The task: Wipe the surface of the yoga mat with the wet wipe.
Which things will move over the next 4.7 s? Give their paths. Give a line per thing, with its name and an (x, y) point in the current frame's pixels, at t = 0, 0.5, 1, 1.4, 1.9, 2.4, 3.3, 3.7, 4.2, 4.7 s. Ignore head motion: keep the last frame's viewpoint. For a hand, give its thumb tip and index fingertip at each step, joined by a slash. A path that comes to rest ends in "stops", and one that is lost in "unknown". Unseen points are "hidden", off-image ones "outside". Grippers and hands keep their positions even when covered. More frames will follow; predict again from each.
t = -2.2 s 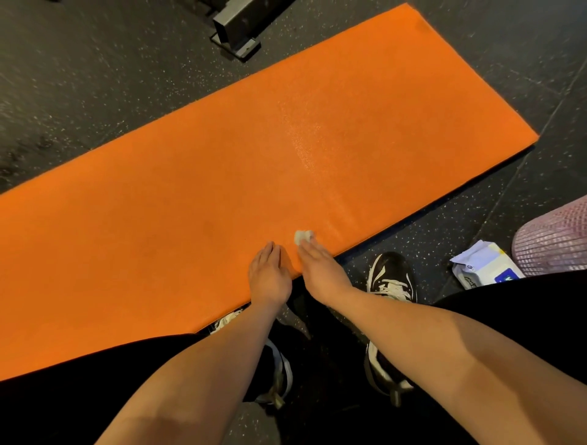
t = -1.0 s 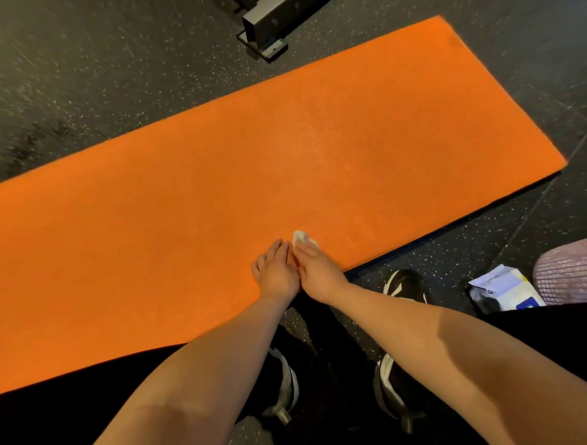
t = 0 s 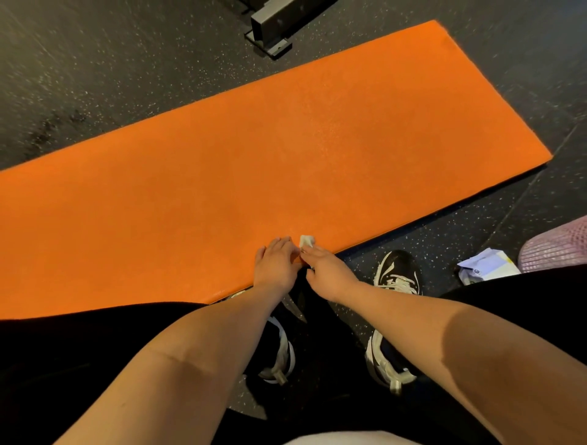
white wet wipe: (307, 241) (320, 234) (328, 229) (313, 247) (305, 236) (302, 220) (297, 211) (301, 203) stops
left hand: (299, 260)/(299, 249) (296, 258)/(298, 258) (293, 257)/(299, 261) (300, 262)/(300, 259) (291, 253)/(292, 235) (289, 235)/(289, 222) (285, 223)/(288, 212) stops
right hand: (311, 269)/(301, 250) (318, 252)/(316, 243) (324, 243)/(321, 249) (314, 265)/(301, 254) (307, 259)/(295, 239) (302, 239)/(294, 220) (299, 231)/(291, 217) (301, 222)/(297, 203) (296, 221)/(291, 206) (303, 225)/(293, 207)

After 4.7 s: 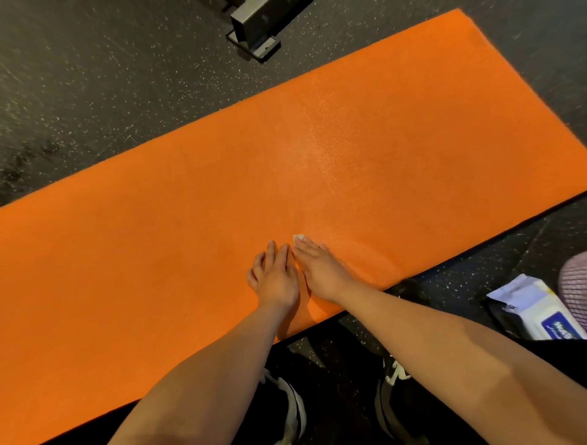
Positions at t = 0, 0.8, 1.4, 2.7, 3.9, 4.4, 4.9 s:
white wet wipe: (299, 239) (299, 222) (291, 225) (287, 222) (325, 186) (312, 212) (309, 203)
left hand: (289, 262)/(286, 243) (285, 249)/(280, 231) (285, 248)/(279, 228) (286, 246)/(279, 228) (280, 229)/(272, 211) (287, 247)/(280, 226) (280, 240)/(272, 220)
right hand: (306, 262)/(294, 239) (298, 241)/(295, 221) (302, 245)/(287, 222) (293, 243)/(285, 221) (336, 214)/(326, 180) (322, 231)/(315, 201) (311, 217)/(311, 197)

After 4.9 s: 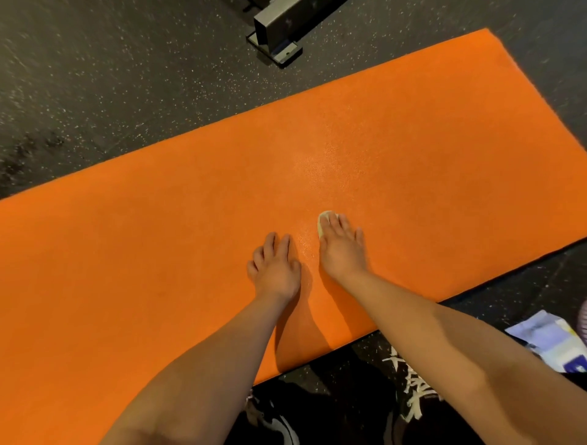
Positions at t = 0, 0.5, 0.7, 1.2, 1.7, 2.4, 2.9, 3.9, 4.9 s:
white wet wipe: (325, 220) (332, 180) (288, 194) (280, 189) (279, 182) (322, 150) (313, 155) (299, 133) (273, 117)
left hand: (293, 257)/(285, 235) (286, 228)/(275, 206) (285, 227)/(276, 204) (279, 213)/(271, 191) (279, 213)/(272, 189) (274, 197)/(269, 174) (274, 197)/(269, 174) (271, 172)/(260, 152) (265, 140)/(253, 124)
right hand: (326, 235)/(327, 213) (326, 200)/(332, 178) (289, 219)/(283, 194) (286, 213)/(277, 187) (289, 206)/(278, 179) (322, 177)/(322, 147) (319, 185)/(315, 150) (300, 160)/(299, 130) (281, 139)/(273, 115)

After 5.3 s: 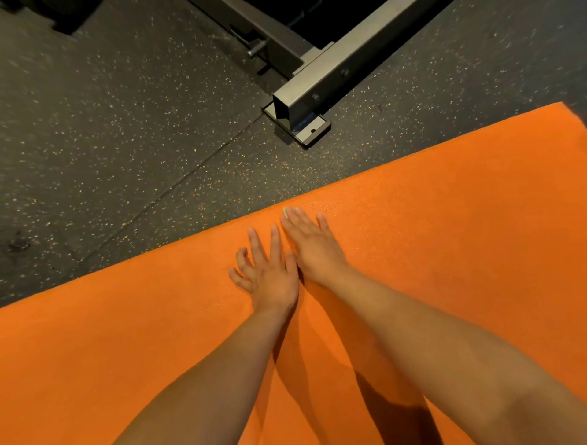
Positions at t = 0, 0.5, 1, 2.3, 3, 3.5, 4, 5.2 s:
white wet wipe: (287, 212) (293, 198) (281, 253) outside outside outside outside outside
left hand: (288, 253)/(272, 227) (286, 253)/(273, 227) (281, 298)/(273, 272) outside outside outside outside outside
right hand: (295, 246)/(286, 209) (301, 230)/(293, 193) (293, 281)/(274, 256) outside outside outside outside outside

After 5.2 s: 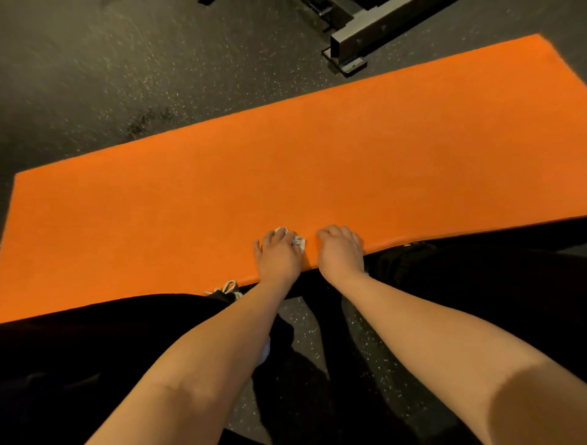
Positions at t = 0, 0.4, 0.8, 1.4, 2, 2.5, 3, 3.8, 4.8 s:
white wet wipe: (295, 240) (320, 229) (306, 232) (325, 233) (325, 238) (329, 227) (331, 230) (316, 242) (329, 210)
orange yoga mat: (298, 176) (295, 179) (299, 180) (302, 178) (299, 178) (298, 183) stops
left hand: (293, 241)/(291, 231) (325, 246)/(328, 229) (313, 248)/(315, 234) (333, 252)/(335, 236) (331, 258)/(335, 238) (295, 264)/(294, 248) (292, 265)/(293, 257) (310, 251)/(313, 244) (310, 227)/(310, 215)
right hand: (328, 244)/(319, 228) (332, 234)/(332, 223) (324, 250)/(325, 233) (341, 239)/(336, 234) (339, 239)/(337, 230) (321, 247)/(321, 229) (331, 253)/(323, 234) (322, 256)/(313, 243) (324, 229)/(322, 213)

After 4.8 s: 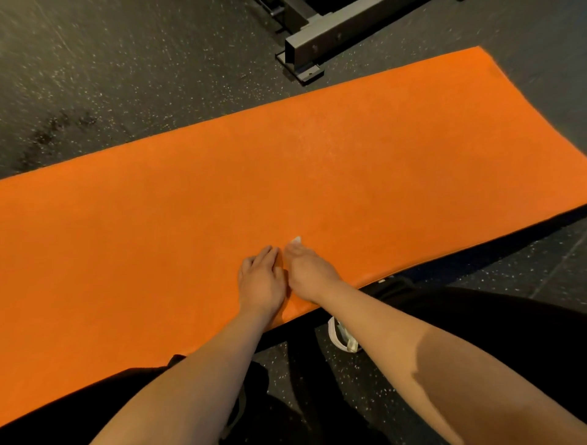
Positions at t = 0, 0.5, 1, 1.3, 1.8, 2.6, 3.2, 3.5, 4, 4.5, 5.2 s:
white wet wipe: (296, 240) (292, 253) (287, 270) (310, 273) (321, 268) (267, 249) (293, 231) (269, 246) (275, 236) (285, 222) (267, 236)
left hand: (275, 262)/(274, 245) (276, 274)/(274, 256) (279, 286)/(276, 268) (283, 292)/(280, 275) (280, 299)/(279, 281) (265, 268)/(261, 251) (265, 271)/(261, 252) (265, 269)/(261, 252) (265, 269)/(261, 252) (263, 254)/(260, 236) (265, 258)/(260, 237)
right hand: (291, 263)/(288, 243) (292, 277)/(284, 255) (291, 290)/(283, 267) (309, 296)/(307, 277) (314, 290)/(316, 269) (275, 270)/(265, 249) (299, 259)/(295, 232) (276, 265)/(270, 244) (279, 257)/(276, 237) (287, 245)/(287, 223) (271, 259)/(269, 237)

